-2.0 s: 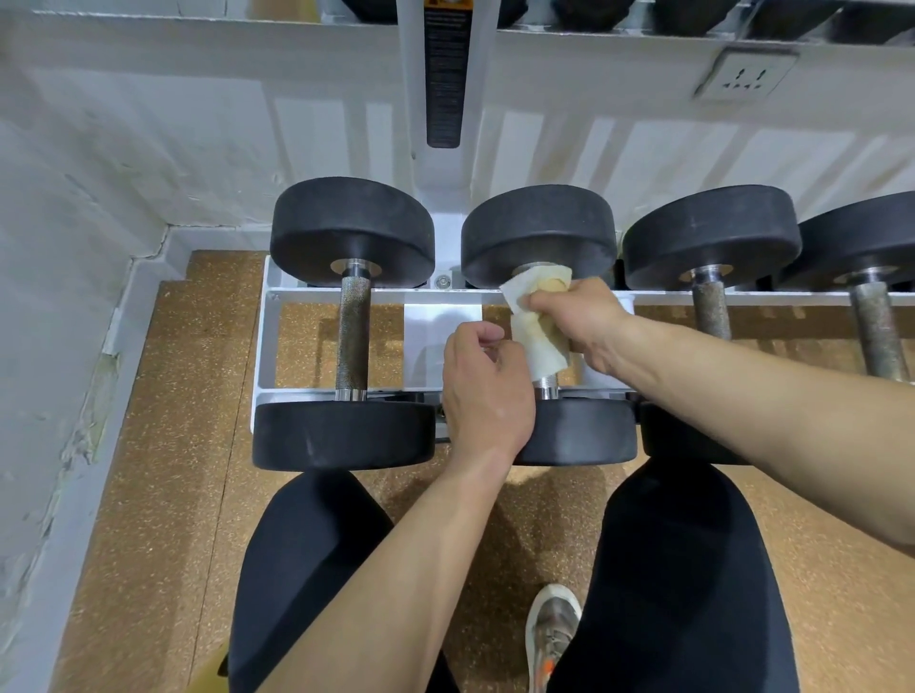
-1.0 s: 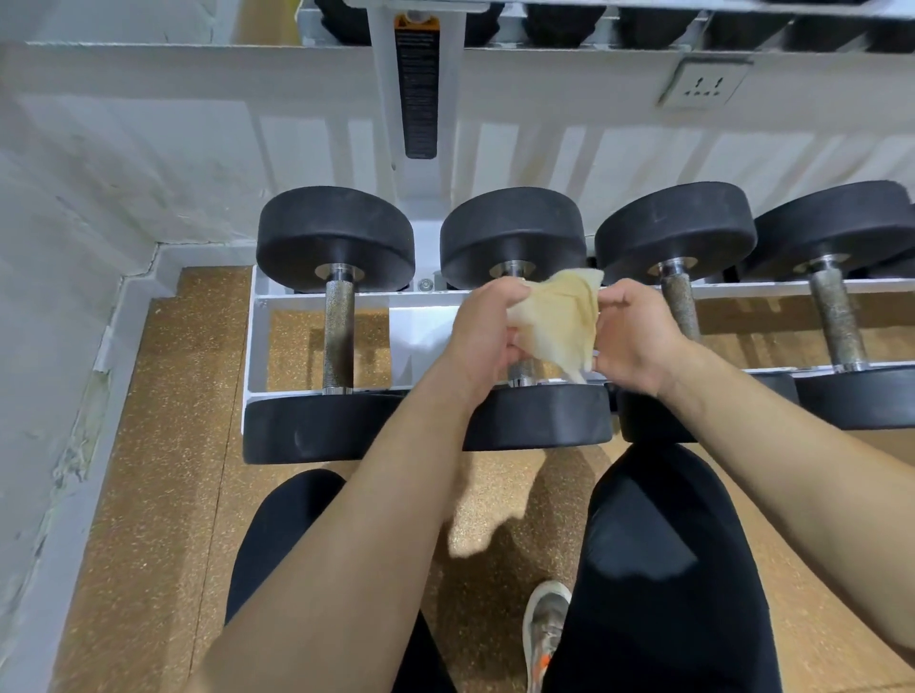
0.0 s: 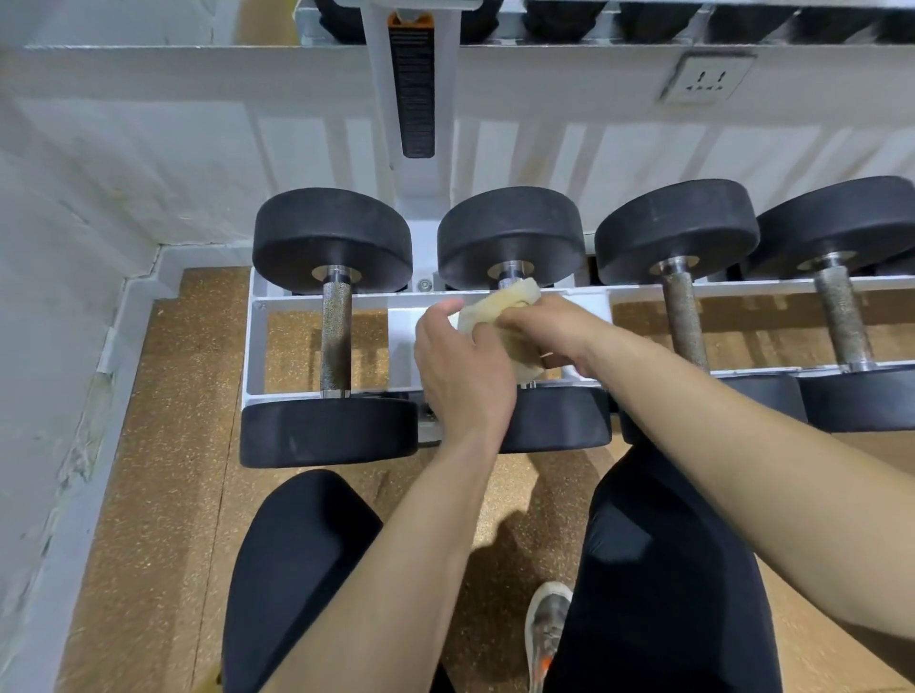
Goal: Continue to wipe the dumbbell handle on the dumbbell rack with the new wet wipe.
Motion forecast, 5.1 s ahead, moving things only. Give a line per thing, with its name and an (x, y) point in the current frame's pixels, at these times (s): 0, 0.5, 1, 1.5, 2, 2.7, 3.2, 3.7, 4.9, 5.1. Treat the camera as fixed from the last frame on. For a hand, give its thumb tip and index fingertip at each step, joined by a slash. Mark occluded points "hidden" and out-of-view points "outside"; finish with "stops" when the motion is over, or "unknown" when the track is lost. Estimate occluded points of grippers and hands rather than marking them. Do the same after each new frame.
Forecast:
stained white wet wipe: (506, 317) (514, 331) (516, 317) (513, 309) (530, 319) (550, 308) (544, 273) (517, 346) stops
left hand: (471, 326)/(461, 300) (478, 317)/(476, 310) (477, 317)/(481, 316) (476, 319)/(480, 319) (514, 323)/(489, 310) (532, 295)/(543, 276) (505, 268)/(494, 244) (485, 326)/(475, 346) (456, 291)/(450, 299) (459, 287)/(450, 285)
right hand: (496, 323)/(500, 322) (474, 292)/(474, 306) (473, 325)/(475, 321) (466, 312)/(468, 319) (514, 320)/(494, 320) (581, 283)/(549, 277) (579, 283)/(581, 277) (579, 346)/(548, 354) (554, 343)/(558, 325) (552, 333)/(553, 322)

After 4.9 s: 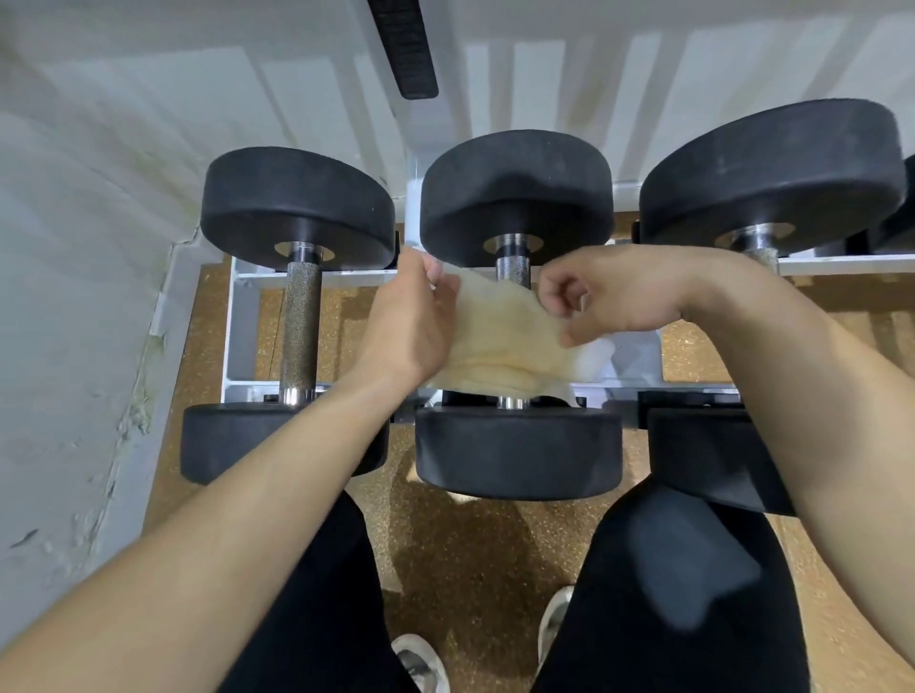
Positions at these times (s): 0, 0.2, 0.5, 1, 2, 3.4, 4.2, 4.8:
stained white wet wipe: (508, 340) (507, 339) (526, 348) (529, 336) (525, 335) (465, 368) (476, 378) (726, 395)
left hand: (440, 272)/(433, 283) (441, 268)/(431, 266) (533, 323)/(496, 322) (564, 276)/(581, 298) (564, 301)/(560, 324) (493, 344)/(495, 362) (498, 353)/(490, 371) (678, 342)/(718, 352)
right hand: (561, 344)/(566, 322) (560, 329)/(561, 316) (599, 305)/(596, 322) (607, 306)/(604, 321) (570, 357)/(571, 333) (556, 355)/(544, 348) (563, 353)/(546, 355) (799, 331)/(697, 328)

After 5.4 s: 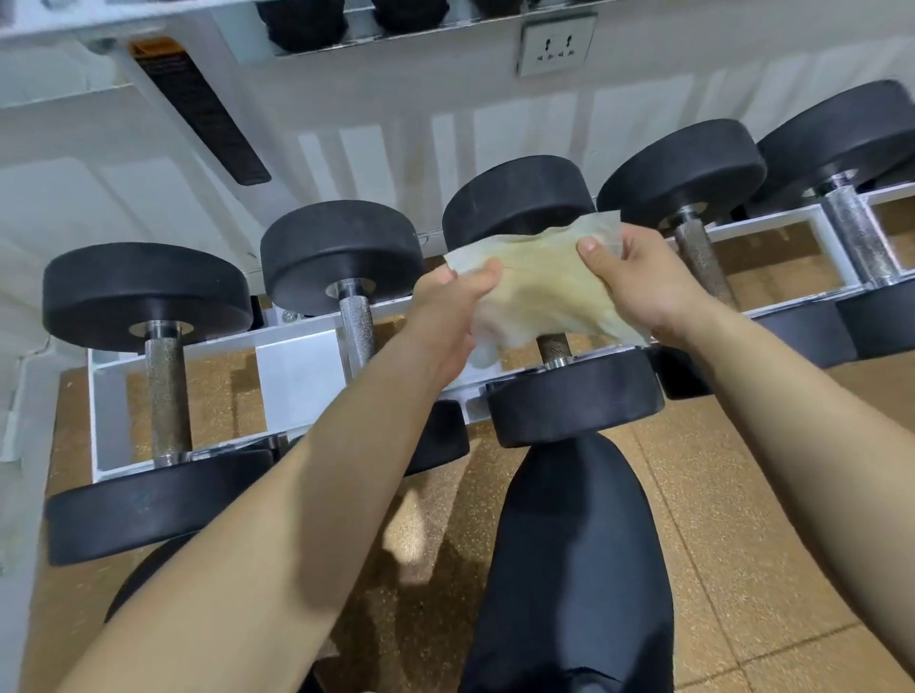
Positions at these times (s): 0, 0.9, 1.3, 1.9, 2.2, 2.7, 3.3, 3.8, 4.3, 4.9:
stained white wet wipe: (543, 286) (521, 300) (536, 306) (535, 307) (541, 317) (541, 321) (537, 335) (537, 326) (525, 305) (523, 313)
left hand: (503, 270)/(494, 272) (512, 316)/(511, 308) (516, 313)/(516, 311) (517, 310)/(522, 311) (515, 309)/(520, 312) (514, 330)/(506, 316) (501, 338)/(502, 330) (519, 324)/(505, 339) (517, 330)/(512, 337) (524, 323)/(514, 338)
right hand: (585, 238)/(565, 251) (496, 269)/(504, 275) (509, 303)/(500, 325) (503, 303)/(493, 323) (512, 329)/(506, 334) (512, 330)/(499, 339) (510, 332)/(505, 341) (509, 316)/(507, 328) (500, 273)/(491, 295) (479, 271)/(492, 281)

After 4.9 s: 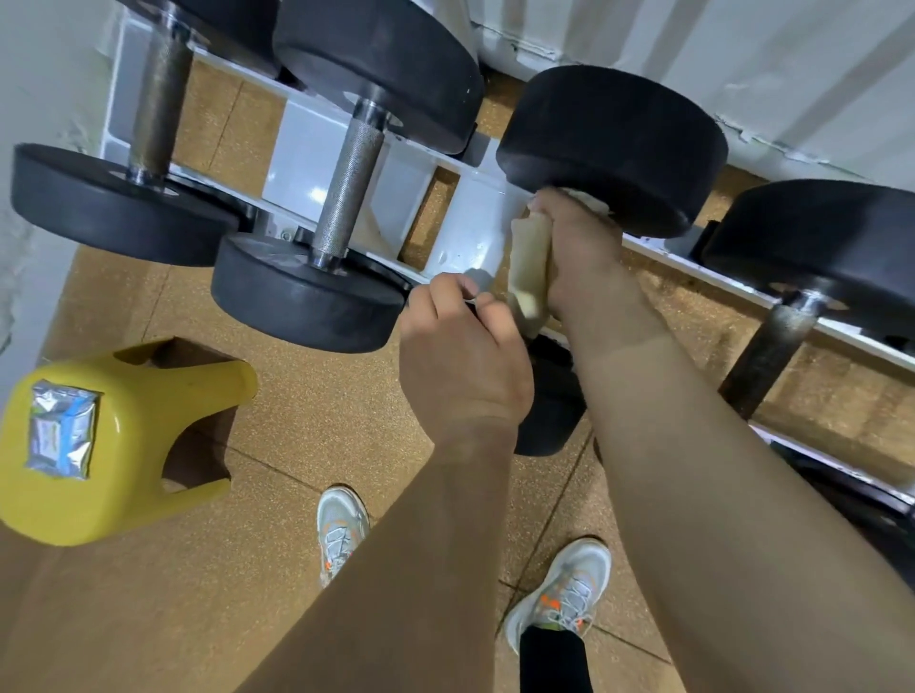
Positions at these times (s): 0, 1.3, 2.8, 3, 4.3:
stained white wet wipe: (530, 267) (548, 299) (541, 290) (560, 284) (550, 296)
left hand: (476, 295)/(476, 294) (521, 279)/(486, 244) (574, 325)/(566, 331) (607, 283)/(581, 279) (547, 296)/(540, 314)
right hand: (515, 191)/(533, 207) (550, 239)/(563, 255) (562, 354)/(583, 333) (557, 355)/(578, 336) (566, 354)/(580, 332)

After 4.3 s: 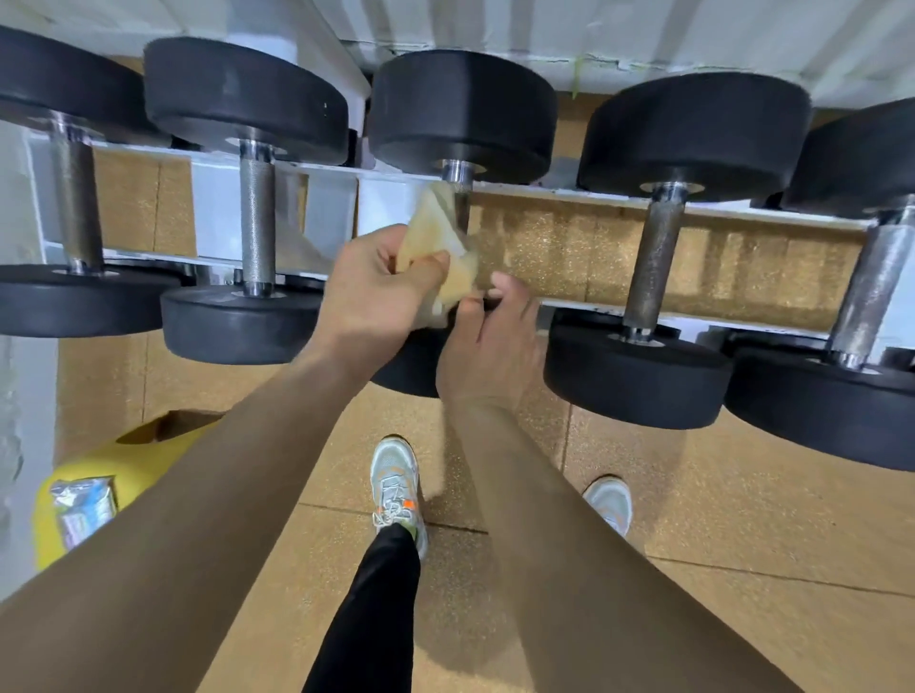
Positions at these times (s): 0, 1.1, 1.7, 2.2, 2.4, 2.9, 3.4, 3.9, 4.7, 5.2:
stained white wet wipe: (436, 254) (701, 267) (661, 253) (648, 249) (665, 245) (648, 264) (664, 270) (639, 251) (642, 263) (658, 281)
left hand: (436, 255)/(439, 273) (695, 206)/(682, 240) (588, 269)/(594, 261) (605, 288)/(603, 284) (607, 288)/(604, 284) (604, 288)/(605, 291) (613, 288)/(613, 291) stops
right hand: (472, 300)/(489, 280) (739, 211)/(721, 216) (750, 224)/(761, 224) (617, 212)/(624, 226) (631, 217)/(631, 229) (608, 270)/(628, 266) (626, 246)/(628, 253) (617, 199)/(640, 201) (618, 205)/(635, 215) (606, 305)/(627, 312)

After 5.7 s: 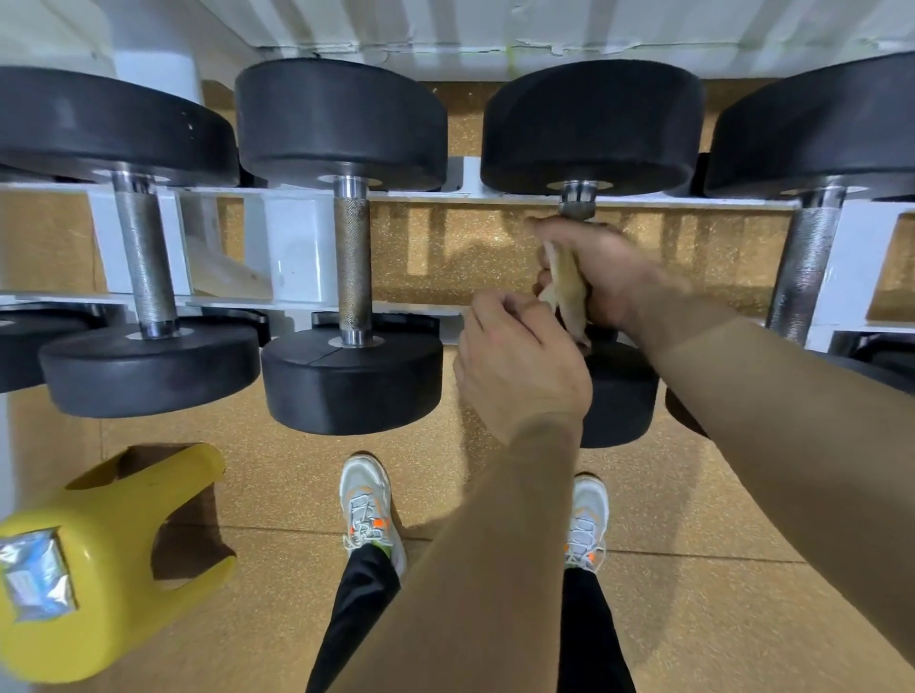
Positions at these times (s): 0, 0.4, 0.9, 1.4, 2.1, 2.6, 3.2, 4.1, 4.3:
stained white wet wipe: (566, 290) (569, 289) (562, 290) (601, 339) (622, 363) (580, 326) (592, 256) (585, 295) (584, 264)
left hand: (522, 303)/(526, 301) (521, 303)/(525, 301) (522, 301)/(528, 303) (526, 300)/(517, 293) (581, 319)/(578, 319) (514, 292)/(497, 258) (600, 265)/(577, 271) (623, 313)/(606, 316) (616, 260)/(587, 274)
right hand: (518, 225)/(528, 246) (521, 294)/(530, 305) (516, 240)/(538, 251) (535, 327)/(540, 324) (609, 349)/(601, 319) (626, 276)/(613, 274) (622, 318)/(627, 305) (627, 325)/(616, 317) (627, 328)/(615, 321)

